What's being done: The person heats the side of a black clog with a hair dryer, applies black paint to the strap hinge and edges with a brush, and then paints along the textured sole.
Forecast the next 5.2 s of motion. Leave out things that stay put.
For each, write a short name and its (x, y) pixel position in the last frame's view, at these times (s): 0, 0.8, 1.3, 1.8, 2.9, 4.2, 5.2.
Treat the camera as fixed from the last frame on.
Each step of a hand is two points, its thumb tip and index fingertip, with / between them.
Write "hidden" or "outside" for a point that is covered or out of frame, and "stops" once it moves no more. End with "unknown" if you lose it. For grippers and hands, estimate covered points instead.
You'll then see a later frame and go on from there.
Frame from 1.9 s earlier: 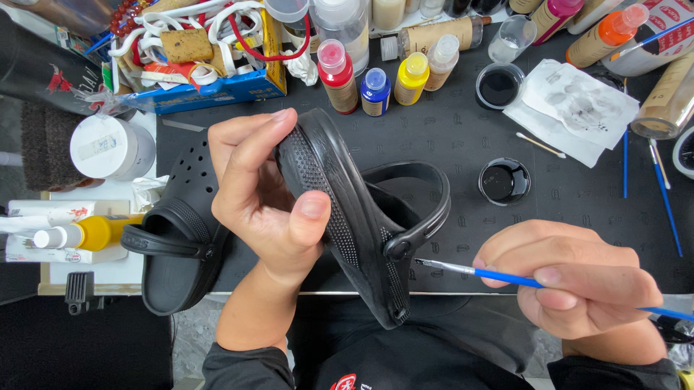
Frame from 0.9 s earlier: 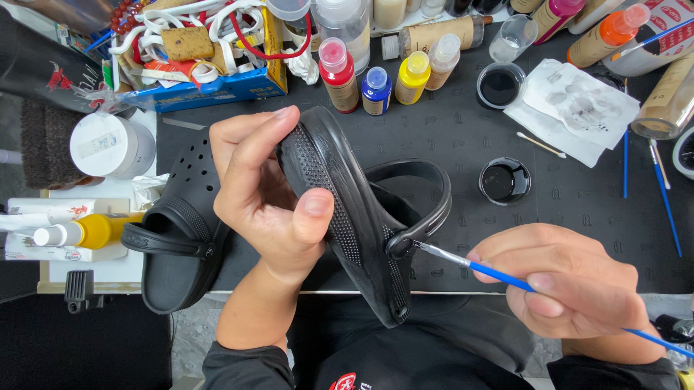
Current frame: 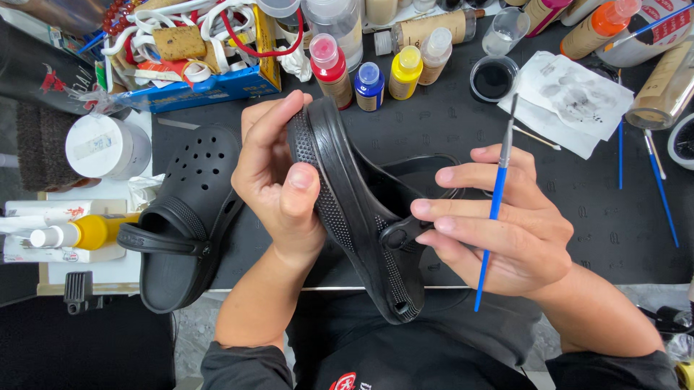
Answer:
blue-handled flat paintbrush: (496, 206) (487, 207) (481, 203) (470, 213) (456, 210) (475, 193) (612, 118)
left hand: (308, 169)/(301, 106) (312, 190)/(303, 115) (316, 195)/(302, 118) (311, 203)/(299, 120) (315, 190)/(302, 119) (303, 159)/(295, 103) (287, 177)/(293, 104)
right hand: (419, 236)/(446, 218) (422, 239)/(434, 217) (418, 247)/(433, 210) (413, 251)/(435, 227) (417, 258)/(457, 226) (426, 242)/(473, 212) (574, 133)/(586, 114)

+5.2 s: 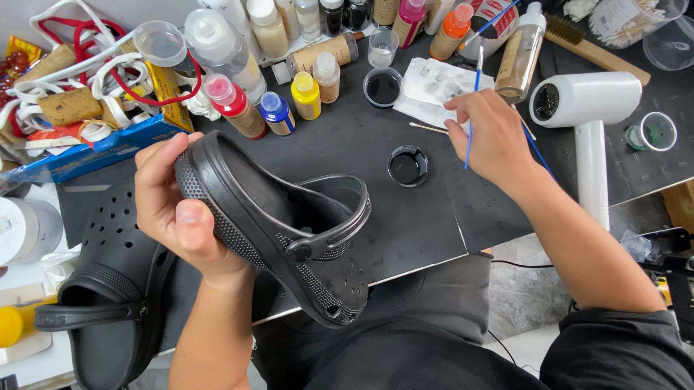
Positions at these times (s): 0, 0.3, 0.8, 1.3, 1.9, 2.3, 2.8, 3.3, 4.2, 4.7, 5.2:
black clog: (280, 230) (283, 231) (277, 236) (275, 227) (276, 230) (273, 231) (267, 225) (261, 229) stops
blue-handled flat paintbrush: (474, 106) (444, 91) (448, 85) (437, 84) (481, 100) (458, 207) (424, 221) (409, 235) (418, 226) (413, 240) (412, 239)
left hand: (190, 209)/(189, 142) (201, 203)/(199, 141) (196, 209)/(197, 145) (192, 210)/(188, 139) (198, 204)/(192, 144) (199, 195)/(193, 144) (202, 198)/(185, 145) (207, 210)/(188, 152) (209, 218)/(189, 156) (210, 218)/(188, 155) (217, 219)/(191, 155)
right hand: (452, 123)/(455, 106) (434, 110)/(434, 100) (432, 105)/(433, 93) (428, 101)/(426, 94) (455, 101)/(460, 85) (509, 202)/(459, 196) (446, 228)/(425, 207) (427, 239)/(408, 219) (439, 233)/(418, 211) (427, 244)/(412, 220) (428, 244)/(411, 223)

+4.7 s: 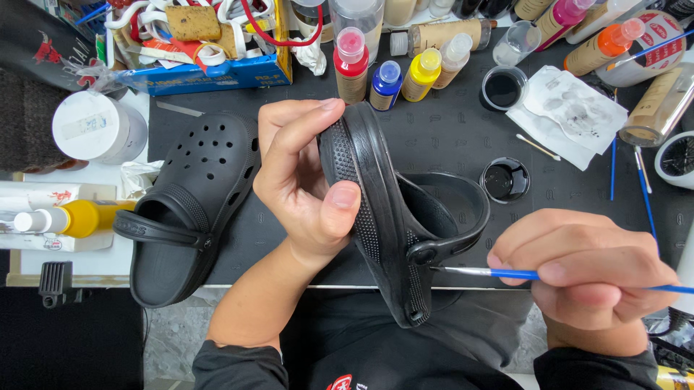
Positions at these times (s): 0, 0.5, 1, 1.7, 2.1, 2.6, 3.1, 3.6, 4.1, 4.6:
blue-handled flat paintbrush: (569, 278) (565, 276) (571, 266) (581, 295) (590, 309) (582, 302) (601, 281) (558, 331) (534, 337) (617, 342)
left hand: (351, 185)/(332, 109) (357, 188)/(334, 110) (360, 190)/(336, 109) (386, 214)/(339, 127) (399, 230)/(339, 136) (407, 238)/(342, 142) (409, 239)/(344, 147) (407, 231)/(333, 141) (400, 205)/(334, 133) (371, 172)/(330, 107)
right hand: (605, 293)/(562, 253) (604, 292)/(557, 255) (618, 293)/(557, 249) (633, 320)/(576, 268) (662, 352)/(598, 289) (662, 355)/(595, 288) (677, 335)/(615, 273) (508, 315)/(562, 314) (503, 317)/(557, 333) (622, 359)/(607, 315)

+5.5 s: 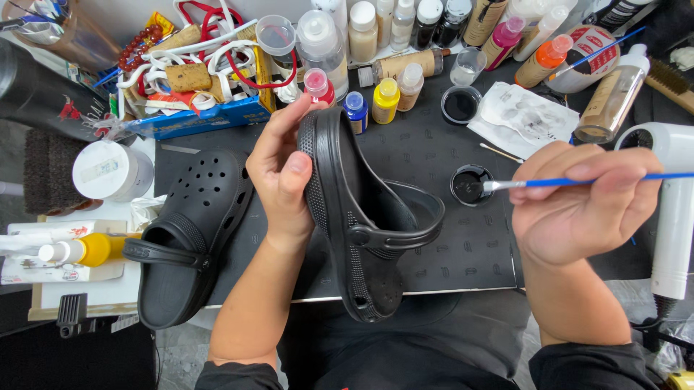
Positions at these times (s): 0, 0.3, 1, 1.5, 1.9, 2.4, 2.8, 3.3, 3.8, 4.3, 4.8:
black clog: (360, 217) (353, 207) (295, 283) (295, 291) (324, 322) (359, 285) (364, 246) (367, 202) (363, 180) (355, 178) (355, 174)
blue-handled flat paintbrush: (586, 181) (608, 139) (562, 234) (568, 246) (599, 203) (540, 231) (530, 219) (635, 191) (525, 165) (510, 189) (540, 186)
left hand: (304, 157)/(308, 104) (284, 142)/(295, 92) (179, 270)/(219, 197) (233, 284)/(234, 223) (311, 337)/(294, 296) (323, 281)/(308, 231) (270, 269)/(247, 181) (345, 281)/(268, 260) (365, 254)/(294, 234) (347, 242)/(267, 207) (357, 248)/(285, 211)
right hand: (637, 176)/(581, 177) (661, 136)/(600, 157) (612, 228)/(565, 238) (610, 245)/(564, 248) (621, 202)/(594, 202) (542, 229)/(520, 210) (509, 234)/(524, 204) (623, 200)/(626, 180) (501, 162)/(500, 174) (489, 182)/(495, 188) (523, 176)/(517, 187)

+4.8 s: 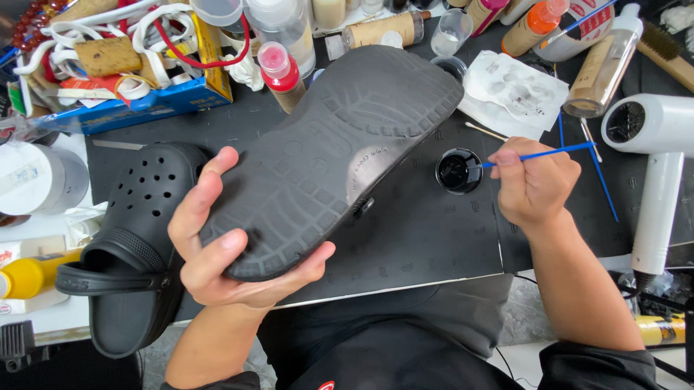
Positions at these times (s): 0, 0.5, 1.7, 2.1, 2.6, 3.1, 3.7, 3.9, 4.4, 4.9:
black clog: (327, 163) (317, 180) (331, 207) (330, 206) (325, 209) (336, 212) (335, 213) (325, 213) stops
blue-handled flat paintbrush: (528, 157) (538, 255) (471, 302) (486, 298) (455, 307) (455, 311) (489, 301) (497, 299) (449, 325) (453, 325)
left hand: (335, 247)/(240, 222) (340, 268)/(218, 235) (349, 315)/(251, 326) (349, 309)/(251, 326) (295, 362)/(252, 336) (333, 328)/(254, 339) (357, 301)/(249, 345) (352, 305)/(240, 347) outside/(271, 361) outside/(271, 361)
right hand: (511, 146)/(503, 157) (596, 272)/(549, 240) (500, 339)/(475, 288) (524, 339)/(494, 289) (429, 288)/(462, 291) (421, 292)/(456, 297) (533, 335)/(498, 291) (534, 328)/(507, 285) (439, 308)/(452, 311) (433, 304)/(455, 316)

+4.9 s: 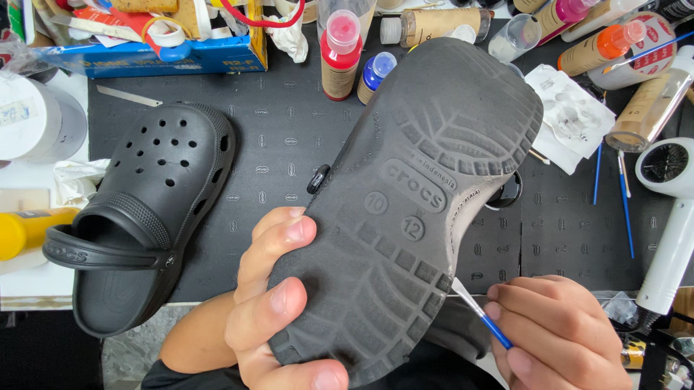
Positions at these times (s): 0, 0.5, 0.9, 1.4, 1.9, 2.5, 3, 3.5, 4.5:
black clog: (404, 211) (409, 210) (405, 209) (407, 210) (412, 214) (414, 211) (412, 205) (390, 182) (436, 200)
blue-handled flat paintbrush: (510, 347) (512, 337) (582, 296) (581, 301) (586, 307) (600, 296) (645, 279) (555, 173) (597, 304)
left hand: outside/(337, 367) (336, 383)/(337, 358) (374, 334)/(327, 362) (329, 363)/(308, 348) (322, 365)/(298, 338) (412, 295)/(336, 347) (401, 318)/(317, 346) (362, 261)/(323, 278) (416, 312)/(384, 334)
right hand: (486, 320)/(514, 338) (501, 321)/(525, 327) (642, 333)/(595, 279) (635, 339)/(588, 284) (625, 330)/(570, 285) (629, 315)/(573, 268) (685, 289)/(648, 255) (535, 165)/(535, 171) (635, 330)/(600, 286)

